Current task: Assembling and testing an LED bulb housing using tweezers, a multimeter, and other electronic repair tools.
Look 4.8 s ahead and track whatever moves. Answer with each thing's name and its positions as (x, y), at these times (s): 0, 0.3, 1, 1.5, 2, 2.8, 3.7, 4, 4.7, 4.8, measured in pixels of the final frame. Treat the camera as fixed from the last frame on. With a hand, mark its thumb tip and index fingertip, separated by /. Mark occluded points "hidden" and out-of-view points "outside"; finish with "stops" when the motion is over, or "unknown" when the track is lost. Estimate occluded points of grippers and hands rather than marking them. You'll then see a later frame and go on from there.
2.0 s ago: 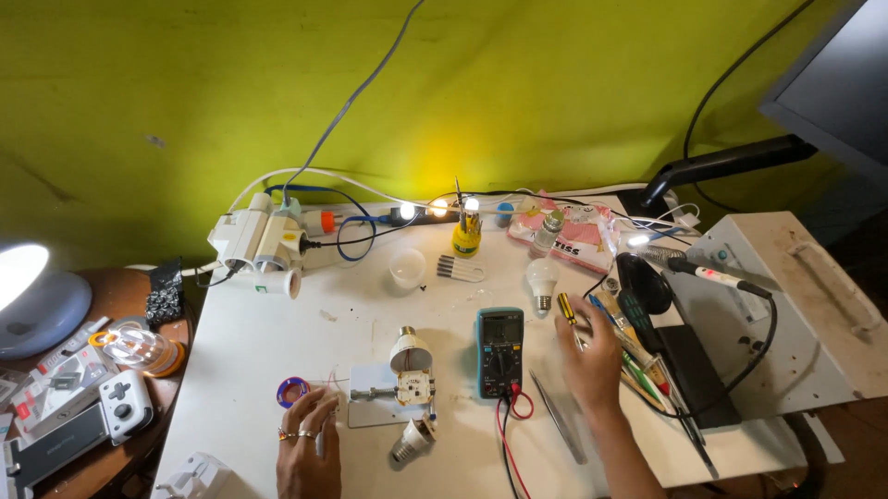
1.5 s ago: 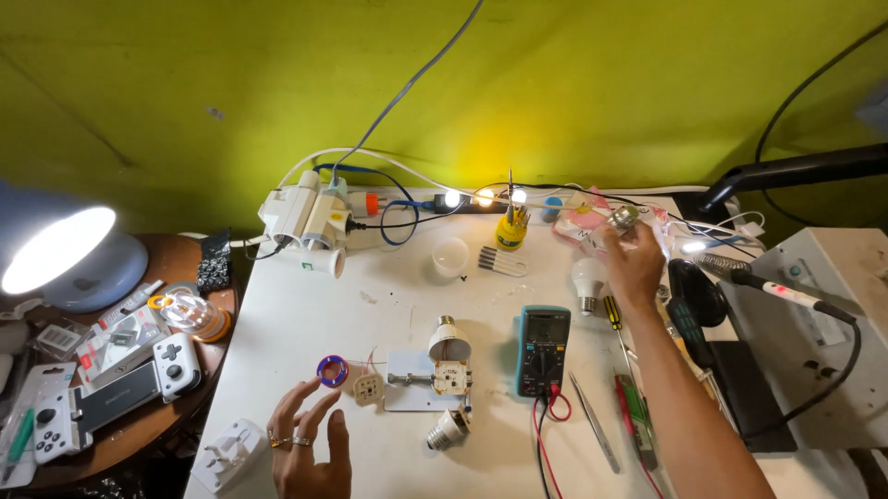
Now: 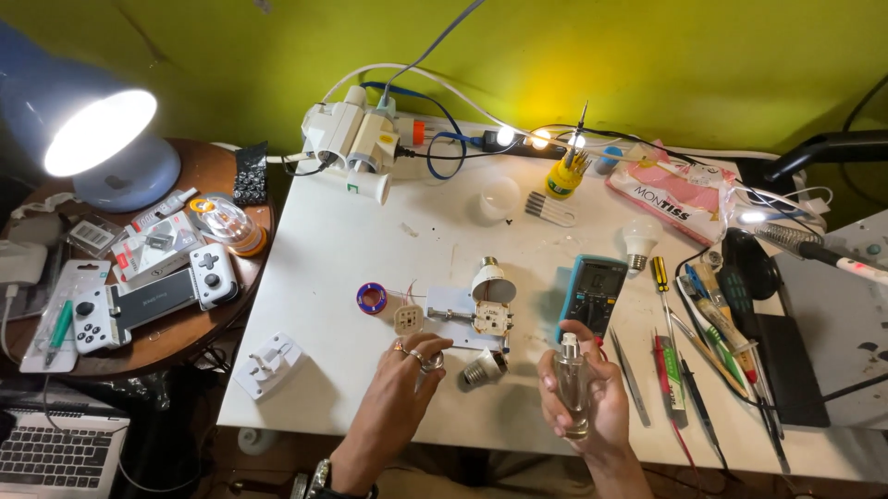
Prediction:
clear glass spray bottle: (573, 390) (576, 394) (579, 386) (552, 350) (531, 344) (524, 341) (518, 343) (514, 342) (667, 314) (659, 294)
short white bulb base with screw cap: (483, 370) (483, 370) (500, 385) stops
left hand: (442, 373)/(450, 344) (436, 385)/(452, 353) (508, 402)/(502, 373) (457, 329)/(453, 308) (441, 325)/(439, 303) (417, 323)/(433, 304) (369, 324)/(372, 285) (367, 324)/(369, 285) (370, 323)/(374, 291) (373, 322)/(376, 290)
right hand: (583, 359)/(564, 332) (582, 348)/(563, 332) (598, 342)/(571, 323) (534, 345)/(529, 320) (515, 342)/(512, 320) (516, 338)/(513, 324) (525, 327)/(509, 323) (519, 328)/(506, 321) (663, 313)/(703, 301) (661, 297)/(704, 284)

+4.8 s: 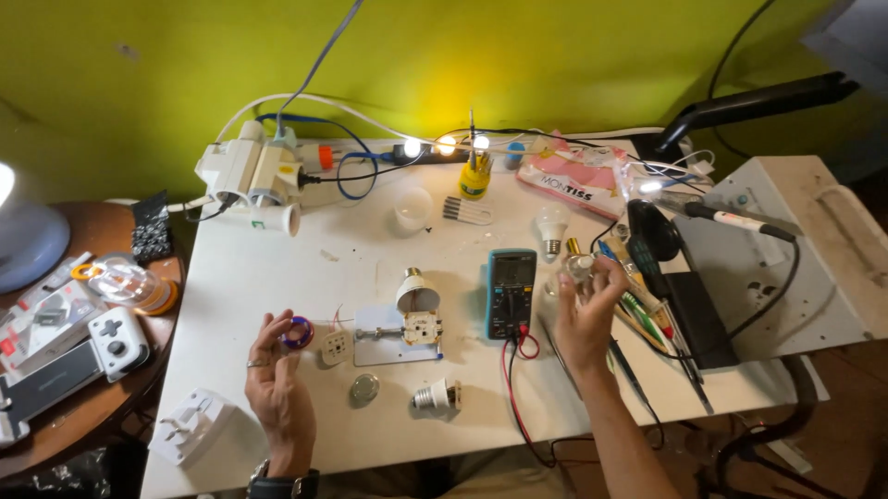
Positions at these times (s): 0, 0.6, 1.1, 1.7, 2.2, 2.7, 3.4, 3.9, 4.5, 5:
white and green toothbrush: (635, 308) (635, 308) (627, 274) (459, 368) (451, 369) (458, 362) (458, 363) (436, 357) (429, 368) (439, 355)
left hand: (294, 356)/(290, 324) (295, 358)/(291, 324) (294, 355)/(292, 325) (351, 350)/(357, 335) (359, 352)/(362, 332) (360, 352)/(363, 332) (360, 350)/(363, 335) (372, 336)/(375, 326) stops
right hand: (565, 278)/(599, 259) (660, 293)/(657, 281) (637, 301)/(642, 294) (488, 379)/(478, 369) (481, 371)/(475, 366) (485, 371)/(478, 363) (483, 374)/(477, 360) (464, 386)/(450, 346) stops

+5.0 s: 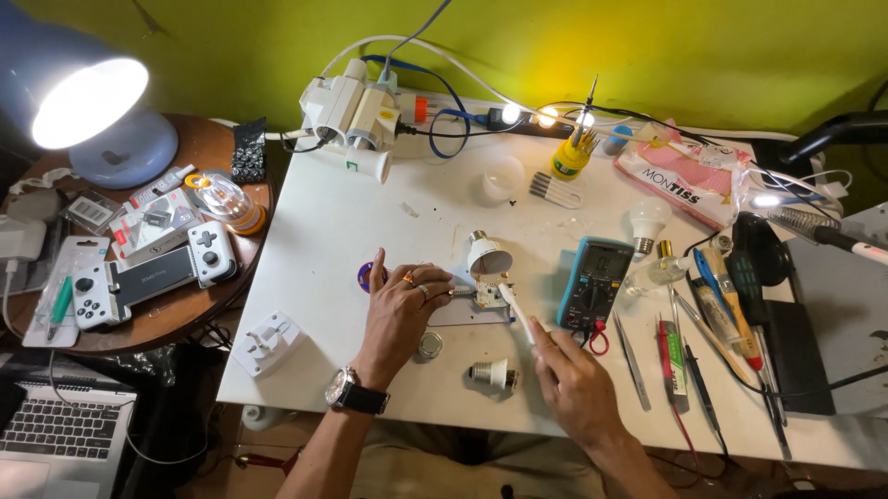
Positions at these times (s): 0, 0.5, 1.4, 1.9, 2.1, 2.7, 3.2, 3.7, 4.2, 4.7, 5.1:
clear glass spray bottle: (653, 272) (653, 272) (653, 272) (653, 272) (653, 272) (653, 272) (698, 302) (532, 327) (523, 321) (519, 325) (582, 320)
white and green toothbrush: (527, 330) (513, 338) (550, 350) (555, 368) (556, 369) (470, 349) (424, 354) (397, 331) (399, 331) (398, 333) (405, 306)
left hand: (451, 294)/(454, 287) (450, 296)/(453, 287) (450, 296)/(453, 287) (450, 294)/(454, 283) (457, 292)/(453, 278) (485, 337)/(499, 350) (438, 321)/(454, 344) (396, 303)/(420, 321) (397, 303)/(422, 323) (398, 302)/(423, 323) (403, 269)/(422, 279)
right hand: (534, 359)/(527, 322) (537, 359)/(526, 323) (565, 367)/(550, 332) (574, 377)/(554, 351) (574, 378)/(556, 370) (624, 326)/(641, 305) (680, 303)/(735, 278) (519, 324)/(513, 289) (511, 322)/(509, 293) (507, 330)/(503, 298) (559, 321)/(589, 275)

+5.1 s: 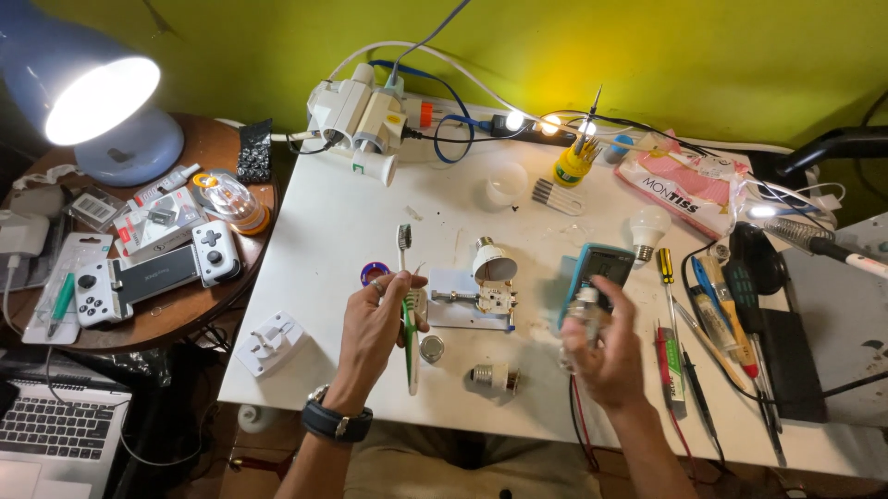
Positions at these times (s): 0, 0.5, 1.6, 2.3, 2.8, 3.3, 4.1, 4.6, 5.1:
clear glass spray bottle: (581, 324) (676, 290) stops
white and green toothbrush: (408, 308) (451, 263) (718, 325) (708, 331) stops
thin wooden-handled paintbrush: (709, 344) (709, 344) (709, 344) (709, 344) (709, 344) (708, 335) (557, 320) (562, 308) (549, 315)
left hand: (407, 271)/(426, 281) (462, 233)/(459, 242) (744, 347)/(736, 342) (754, 361)/(740, 350) (650, 333)/(645, 329) (584, 314)/(590, 310) (450, 309)/(447, 289) stops
right hand: (560, 325)/(589, 280) (661, 285)/(717, 267) (744, 347)/(756, 324) (738, 386)/(747, 372) (725, 378)/(735, 363) (712, 364)/(724, 370) (569, 332)/(559, 314) (575, 313)/(563, 310) (558, 317)/(549, 315)

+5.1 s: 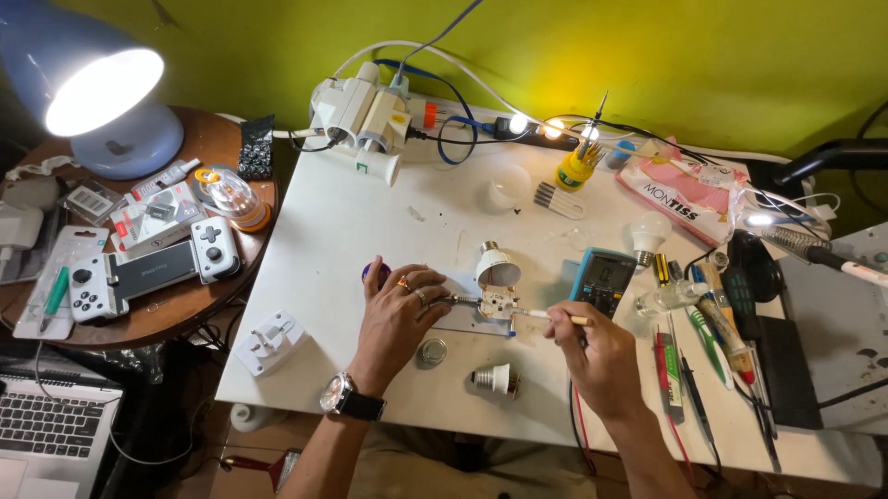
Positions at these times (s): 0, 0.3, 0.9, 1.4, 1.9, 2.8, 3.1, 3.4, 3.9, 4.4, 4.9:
right hand: (562, 318)/(552, 316) (563, 317)/(551, 321) (553, 319)/(543, 322) (542, 317)/(532, 322) (549, 319)/(539, 321) (563, 319)/(550, 323) (552, 317)/(541, 319) (559, 314)/(543, 331) (564, 307)/(550, 317) stops

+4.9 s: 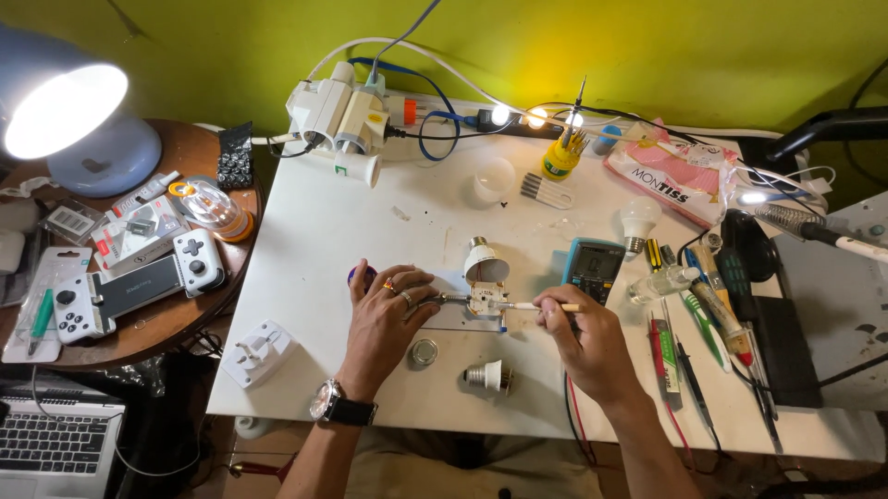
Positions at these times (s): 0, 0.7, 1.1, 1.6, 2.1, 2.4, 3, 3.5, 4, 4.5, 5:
thin wooden-handled paintbrush: (537, 306) (539, 305) (537, 302) (534, 305) (768, 352) (748, 352) (715, 333) (715, 333) (715, 333) (715, 333) hidden
white tissue: hidden hidden hidden hidden hidden hidden hidden hidden (666, 155) (815, 86) (762, 270)
left hand: (438, 307)/(437, 295) (440, 307)/(437, 294) (439, 307)/(437, 294) (439, 307)/(438, 294) (445, 305)/(441, 286) (552, 307)/(560, 304) (765, 358)/(766, 364) (714, 316)/(707, 321) (682, 315)/(681, 310) (688, 313)/(692, 310) (806, 315)/(736, 219)
right hand: (551, 301)/(536, 307) (551, 297)/(537, 302) (550, 295)/(536, 300) (552, 302)/(537, 303) (754, 352)/(759, 340) (756, 366)/(756, 365) (750, 211)/(739, 188) (692, 154)/(674, 154) (674, 169)/(666, 163) (881, 65)/(869, 65) (816, 217)/(820, 207)

